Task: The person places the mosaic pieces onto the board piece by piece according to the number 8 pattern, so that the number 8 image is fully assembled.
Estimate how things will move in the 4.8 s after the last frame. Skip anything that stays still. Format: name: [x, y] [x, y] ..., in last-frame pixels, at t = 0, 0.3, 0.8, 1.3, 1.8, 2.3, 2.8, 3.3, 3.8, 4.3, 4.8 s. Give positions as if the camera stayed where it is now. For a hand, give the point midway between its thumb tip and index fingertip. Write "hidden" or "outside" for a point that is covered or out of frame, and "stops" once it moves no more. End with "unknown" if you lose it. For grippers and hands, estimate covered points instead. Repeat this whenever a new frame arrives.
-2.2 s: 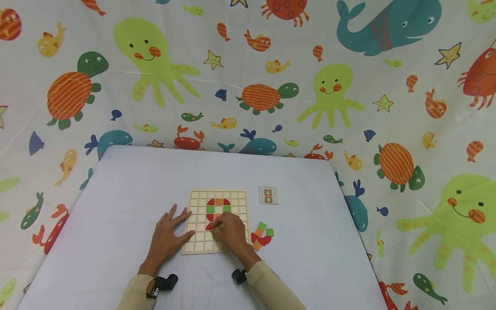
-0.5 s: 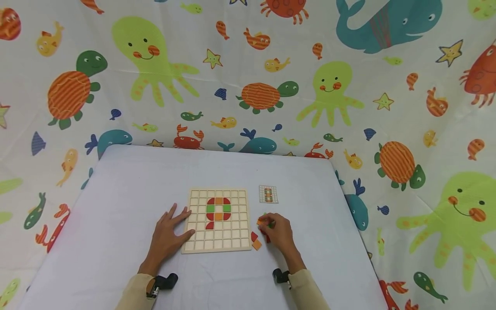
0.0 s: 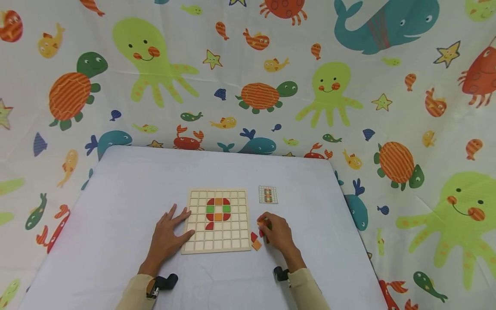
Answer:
orange square tile: [261, 224] [261, 222] [261, 222] [250, 221] [222, 224] stops
right hand: [254, 225] [256, 223] [256, 223] [245, 220] [218, 224] [211, 226] [206, 229] [243, 224] [259, 227] [255, 234] [252, 226]

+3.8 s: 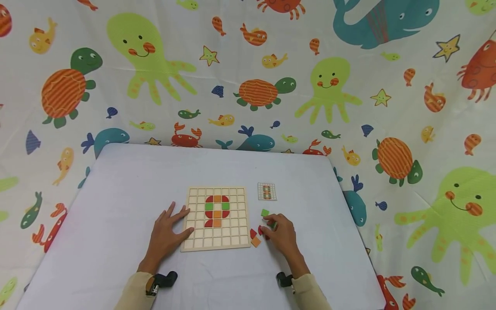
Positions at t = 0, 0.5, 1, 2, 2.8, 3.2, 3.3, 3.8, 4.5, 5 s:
red quarter-circle tile: [260, 230] [261, 230] [255, 223] [226, 222] stops
green square tile: [265, 213] [265, 213] [265, 213] [265, 213] [265, 213] [265, 213] [266, 213] [257, 214] [212, 231] [208, 232]
right hand: [258, 225] [254, 231] [251, 223] [222, 223] [224, 224] [255, 214] [261, 214] [255, 215] [210, 231] [206, 232]

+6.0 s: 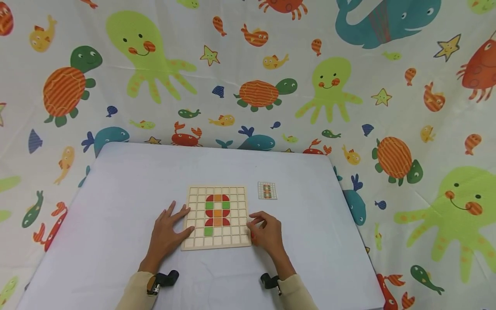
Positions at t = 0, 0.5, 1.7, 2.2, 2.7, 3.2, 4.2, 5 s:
green square tile: [266, 226] [266, 226] [230, 233] [226, 233] stops
right hand: [244, 221] [263, 229] [227, 235] [224, 232] [223, 229] [227, 229] [264, 233] [254, 232]

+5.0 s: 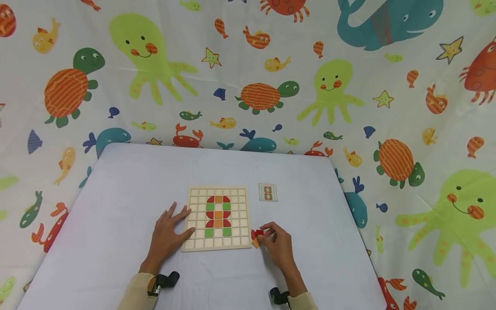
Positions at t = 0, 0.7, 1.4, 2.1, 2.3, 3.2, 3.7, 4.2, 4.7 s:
red quarter-circle tile: [260, 232] [219, 241] [210, 242] stops
orange square tile: [256, 243] [256, 243] [256, 243] [256, 243] [256, 243] [257, 243] [247, 238] [223, 241] [220, 241]
right hand: [255, 234] [215, 241] [205, 242] [210, 239] [222, 238] [255, 245] [244, 241] [220, 241] [217, 239]

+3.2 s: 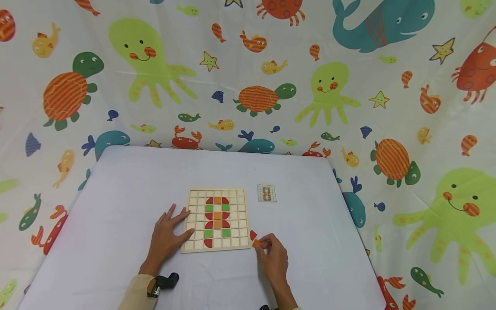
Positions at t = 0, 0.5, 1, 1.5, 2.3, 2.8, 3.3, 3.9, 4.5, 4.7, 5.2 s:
orange square tile: [257, 244] [246, 239] [223, 242] [220, 242] stops
red quarter-circle tile: [253, 235] [253, 235] [253, 235] [253, 235] [253, 235] [253, 234] [254, 235] [256, 233] [235, 237] [231, 238] [228, 242]
right hand: [254, 246] [244, 241] [220, 242] [217, 241] [217, 242] [244, 235] [247, 236] [247, 236] [231, 236] [227, 237] [223, 241]

